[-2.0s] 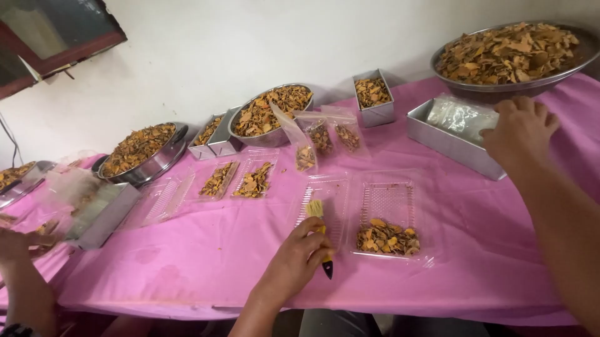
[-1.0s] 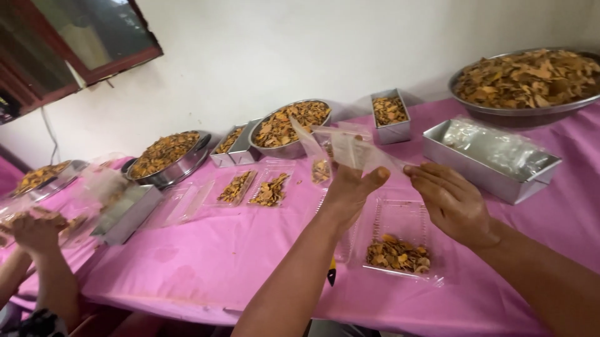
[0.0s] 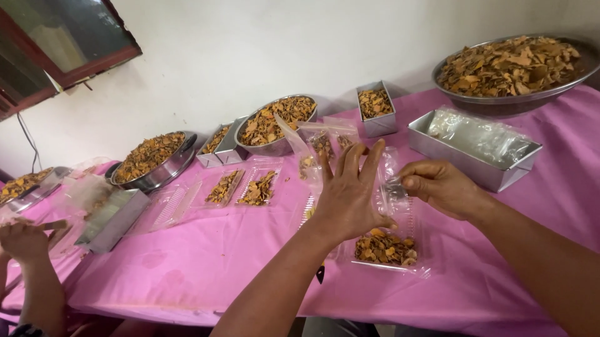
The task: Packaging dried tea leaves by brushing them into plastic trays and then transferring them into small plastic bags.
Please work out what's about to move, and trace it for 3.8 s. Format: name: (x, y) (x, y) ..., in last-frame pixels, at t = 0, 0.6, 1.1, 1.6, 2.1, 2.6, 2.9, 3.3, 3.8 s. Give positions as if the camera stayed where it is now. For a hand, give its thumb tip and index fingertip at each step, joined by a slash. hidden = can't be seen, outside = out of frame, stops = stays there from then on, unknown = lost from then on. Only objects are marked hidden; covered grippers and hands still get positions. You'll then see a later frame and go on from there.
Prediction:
small clear zip bag: (375, 183) (336, 193) (341, 196) (284, 209) (296, 210) (312, 210) (329, 204) (348, 205) (350, 205)
left hand: (394, 231)/(380, 142) (393, 226)/(414, 165) (396, 224)/(405, 157) (329, 226)/(325, 163) (340, 233)/(329, 170) (344, 235)/(331, 181) (354, 232)/(337, 179) (368, 240)/(351, 178) (355, 230)/(350, 178)
right hand: (397, 179)/(392, 179) (397, 195)/(391, 182) (388, 187)/(383, 181) (380, 254)/(358, 231) (380, 251)/(368, 233) (376, 231)/(364, 218) (364, 196)/(360, 191) (360, 207)/(346, 187) (362, 209)/(348, 189)

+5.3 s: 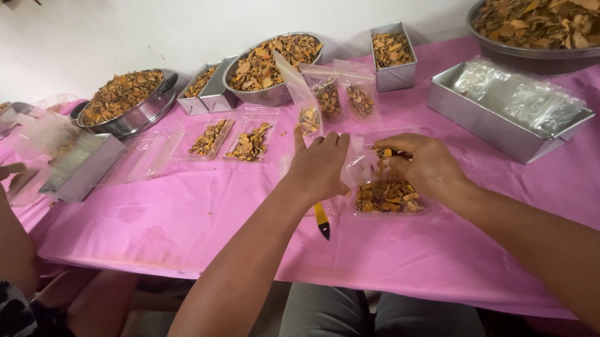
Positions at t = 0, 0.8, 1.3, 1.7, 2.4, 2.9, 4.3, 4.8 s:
small clear zip bag: (342, 168) (361, 159) (324, 113) (288, 126) (326, 167) (352, 164) (334, 134) (336, 139)
left hand: (346, 195)/(345, 143) (373, 185)/(366, 129) (361, 141)/(328, 85) (277, 126)/(287, 83) (353, 186)/(350, 129) (376, 184)/(365, 133) (318, 139)/(336, 119) (374, 173)/(328, 97)
right hand: (386, 158)/(377, 143) (393, 155)/(377, 137) (398, 145)/(388, 130) (403, 215)/(380, 191) (382, 153)/(381, 132) (391, 155)/(389, 122) (372, 209)/(366, 123) (385, 202)/(369, 145)

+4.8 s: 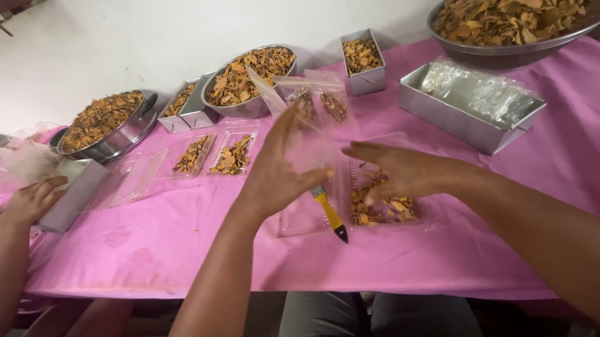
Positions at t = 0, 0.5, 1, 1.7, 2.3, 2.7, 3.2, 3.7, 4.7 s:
small clear zip bag: (305, 148) (273, 192) (283, 185) (326, 173) (263, 139) (286, 157) (306, 180) (283, 184) (290, 186)
left hand: (342, 178)/(295, 108) (315, 200)/(307, 145) (322, 197)/(315, 146) (353, 190)/(336, 132) (282, 147)/(233, 102) (320, 184)/(268, 117) (319, 202)/(301, 136) (323, 196)/(310, 135) (326, 200)/(312, 143)
right hand: (360, 204)/(342, 150) (368, 213)/(344, 198) (361, 170)/(351, 157) (364, 155)/(361, 133) (375, 178)/(368, 170) (365, 192)/(361, 180) (364, 222)/(345, 205) (364, 227)/(352, 219) (369, 184)/(357, 175)

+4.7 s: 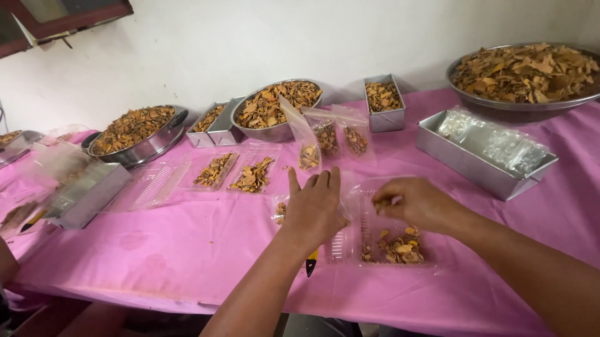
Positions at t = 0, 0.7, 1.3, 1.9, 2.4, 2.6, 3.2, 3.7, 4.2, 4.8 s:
small clear zip bag: (309, 208) (331, 204) (302, 177) (282, 162) (307, 174) (316, 197) (293, 197) (300, 203) (326, 200) (341, 193)
left hand: (342, 225)/(334, 170) (372, 219)/(353, 163) (270, 158)/(287, 138) (307, 179)/(266, 129) (333, 201)/(292, 139) (334, 230)/(316, 158) (339, 219)/(341, 159) (342, 223)/(334, 164) (357, 220)/(344, 164) (369, 206)/(337, 153)
right hand: (384, 215)/(373, 204) (385, 191)/(375, 169) (363, 243)/(351, 222) (362, 249)/(351, 241) (358, 231)/(344, 222) (384, 239)/(381, 232) (390, 242)/(373, 246) (386, 250)/(373, 243) (385, 182)/(384, 163) (394, 179)/(392, 161)

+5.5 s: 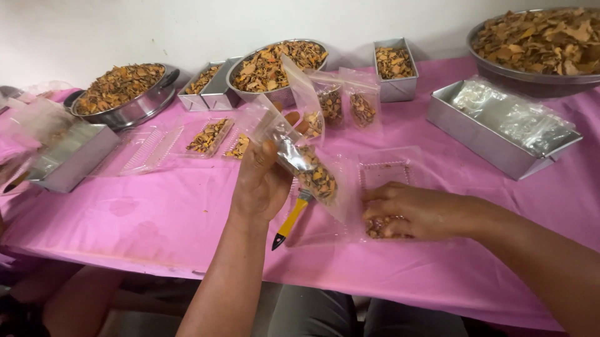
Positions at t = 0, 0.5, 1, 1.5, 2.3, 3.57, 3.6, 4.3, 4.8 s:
small clear zip bag: (300, 161) (302, 155) (316, 181) (312, 186) (324, 167) (347, 125) (347, 123) (351, 117) (359, 115)
left hand: (266, 139)/(289, 112) (309, 150)/(296, 121) (353, 207)/(345, 133) (356, 203)/(348, 139) (353, 175)/(302, 113) (331, 115)/(344, 90) (328, 116)/(344, 92) (380, 148)/(348, 74) (387, 147)/(351, 76)
right hand: (382, 238)/(357, 216) (402, 214)/(380, 207) (387, 237)/(373, 233) (397, 187)/(389, 177) (413, 208)/(400, 179) (434, 232)/(426, 239) (432, 233)/(425, 240) (415, 242)/(410, 239) (409, 227)/(402, 234)

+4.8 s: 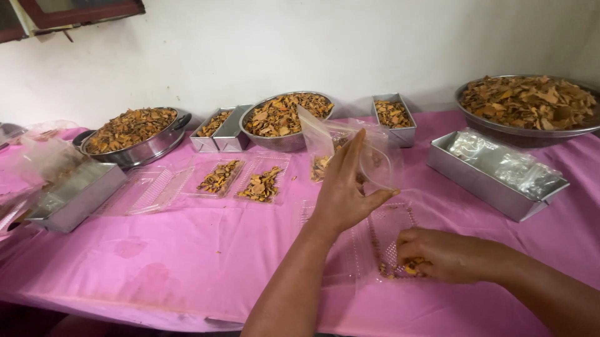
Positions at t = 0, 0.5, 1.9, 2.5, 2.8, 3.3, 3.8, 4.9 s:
small clear zip bag: (370, 164) (376, 177) (329, 160) (344, 154) (352, 154) (357, 157) (359, 163) (367, 164)
left hand: (397, 192)/(363, 131) (397, 210)/(385, 149) (331, 154)/(311, 133) (376, 177)/(313, 123) (384, 179)/(319, 121) (389, 184)/(329, 126) (391, 188)/(334, 128) (396, 196)/(345, 131)
right hand: (418, 269)/(413, 276) (424, 265)/(428, 274) (401, 241)/(389, 223) (384, 264)/(382, 253) (394, 235)/(392, 234) (394, 262)/(379, 253) (389, 262)/(393, 259) (408, 257)/(397, 258)

